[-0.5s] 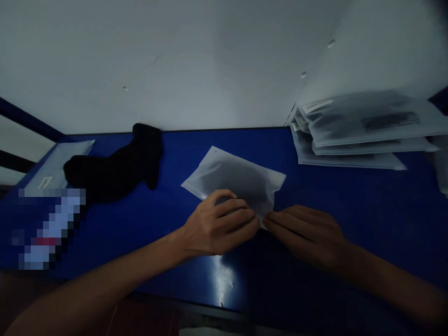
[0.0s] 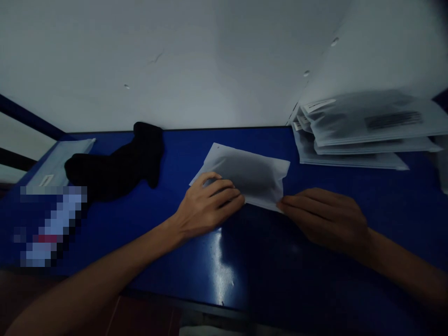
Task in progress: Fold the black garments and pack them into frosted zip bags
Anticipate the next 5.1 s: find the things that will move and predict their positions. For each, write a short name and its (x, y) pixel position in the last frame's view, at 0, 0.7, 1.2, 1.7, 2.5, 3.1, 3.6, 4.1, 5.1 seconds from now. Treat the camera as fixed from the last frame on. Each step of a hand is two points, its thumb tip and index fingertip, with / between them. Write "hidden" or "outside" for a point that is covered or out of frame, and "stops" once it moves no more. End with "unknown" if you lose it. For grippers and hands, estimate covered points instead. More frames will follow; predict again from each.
frosted zip bag with black garment inside: (245, 175) (248, 171) (249, 169) (249, 168) (293, 177) (347, 137) (392, 105) stops
left hand: (240, 200)/(246, 200) (229, 193)/(229, 192) (213, 191)/(213, 194) (210, 192)/(210, 194) (237, 213)/(233, 209) (236, 209)/(248, 187) (236, 209)/(248, 187) (236, 210)/(250, 187) (194, 164)/(180, 147)
right hand: (284, 206)/(280, 212) (290, 199)/(286, 201) (296, 191)/(293, 193) (296, 191)/(292, 195) (312, 196)/(292, 183) unknown

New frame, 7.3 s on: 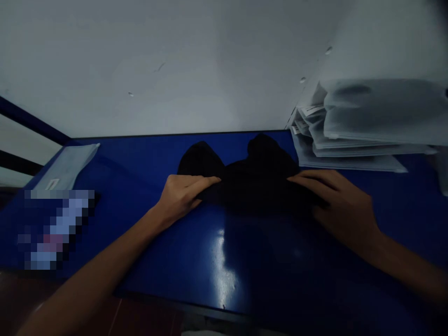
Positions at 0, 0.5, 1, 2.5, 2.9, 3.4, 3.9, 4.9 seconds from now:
black garment: (245, 182) (254, 214) (253, 220) (246, 223) (249, 200) (244, 176) (250, 182) (252, 197)
left hand: (212, 187)/(222, 181) (213, 183)/(217, 172) (212, 186)/(219, 167) (218, 179)/(217, 168) (229, 227)/(245, 188) (224, 205)/(233, 174) (219, 229)/(238, 184) (218, 234)/(240, 190)
right hand: (315, 190)/(289, 179) (302, 225)/(281, 216) unknown

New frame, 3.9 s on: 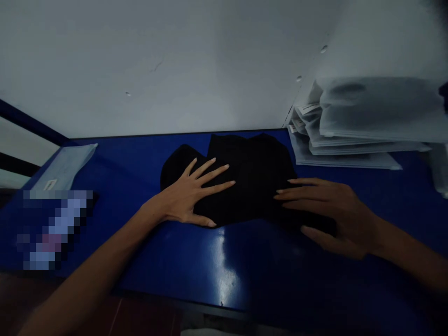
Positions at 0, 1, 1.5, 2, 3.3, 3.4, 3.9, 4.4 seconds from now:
black garment: (246, 180) (248, 194) (253, 195) (251, 203) (252, 207) (250, 201) (246, 194) (247, 206)
left hand: (217, 227)/(236, 183) (217, 233)/(238, 189) (221, 246)/(221, 233) (202, 231)/(203, 226) (192, 193)/(200, 187) (190, 178)/(194, 172) (192, 172)/(194, 167) (190, 180)/(196, 176)
right hand: (299, 219)/(280, 204) (276, 221)/(263, 185) (298, 241)/(298, 248) (311, 238)/(297, 231) (427, 332)/(346, 265) (325, 229)/(321, 218) (293, 209)/(294, 211) (295, 205)/(291, 210)

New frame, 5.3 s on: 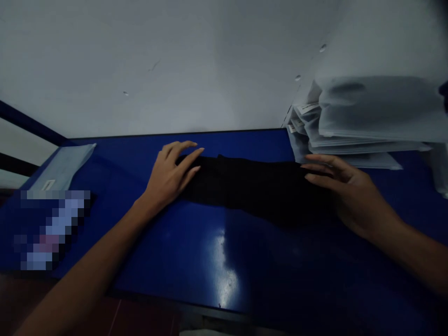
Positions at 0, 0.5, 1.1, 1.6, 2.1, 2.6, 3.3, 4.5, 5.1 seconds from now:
black garment: (255, 187) (252, 187) (249, 184) (246, 184) (243, 181) (250, 197) (251, 191) (259, 193) (286, 204)
right hand: (304, 174)/(306, 159) (295, 188)/(304, 152) (286, 196)/(293, 160) (280, 218)/(279, 174) (306, 184)/(303, 159) (278, 216)/(262, 188) (283, 200)/(272, 178) (294, 185)/(306, 175) (323, 172)/(290, 171)

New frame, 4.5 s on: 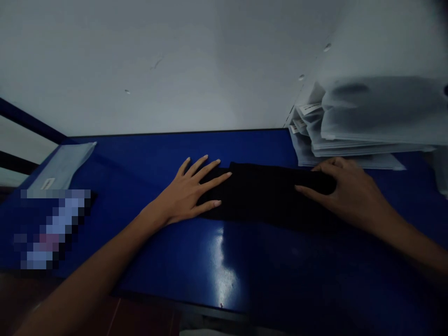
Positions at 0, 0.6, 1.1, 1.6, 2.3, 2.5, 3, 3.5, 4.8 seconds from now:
black garment: (260, 193) (289, 204) (261, 216) (258, 216) (261, 198) (261, 197) (269, 196) (250, 209) (257, 195)
left hand: (221, 204)/(231, 174) (235, 209)/(244, 173) (237, 229)/(241, 164) (234, 212)/(254, 185) (238, 218)/(246, 186) (240, 237)/(248, 186) (233, 223)/(245, 175) (235, 215)/(257, 190) unknown
right hand: (295, 185)/(307, 176) (326, 173)/(292, 171) (293, 204)/(268, 179) (279, 219)/(264, 205) (276, 201)/(287, 173) (276, 201)/(291, 182) (286, 196)/(294, 175) (278, 237)/(259, 215) (269, 227)/(263, 211)

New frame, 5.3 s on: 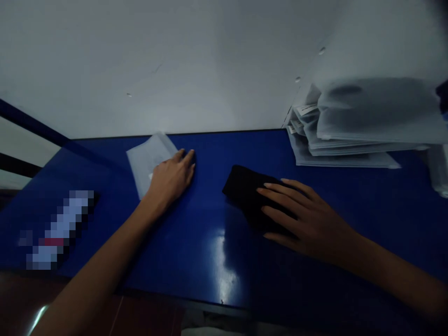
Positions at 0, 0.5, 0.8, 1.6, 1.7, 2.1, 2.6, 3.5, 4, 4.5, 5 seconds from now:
black garment: (257, 197) (256, 213) (257, 209) (260, 199) (260, 200) (260, 200) (259, 200) (266, 232) (256, 230) (257, 227) (275, 207)
frosted zip bag with barcode label: (154, 165) (210, 159) (214, 163) (225, 156) (228, 158) (233, 159) (234, 160) (247, 171) (258, 176) (264, 179) (269, 178)
left hand: (195, 165)/(193, 152) (224, 191)/(231, 172) (224, 197)/(227, 171) (216, 183)/(227, 172) (217, 183)/(227, 174) (221, 185)/(229, 178) (222, 187)/(231, 180) (230, 193)/(237, 184) (233, 200)/(247, 189) (233, 211)/(254, 194) (240, 215)/(260, 209)
right hand: (266, 230)/(262, 213) (268, 258)/(269, 231) (277, 227)/(264, 225) (290, 208)/(267, 199) (289, 210)/(267, 201) (290, 209)/(267, 202) (287, 210)/(265, 202) (307, 244)/(270, 233) (281, 238)/(260, 231) (282, 219)/(262, 214) (295, 198)/(274, 187)

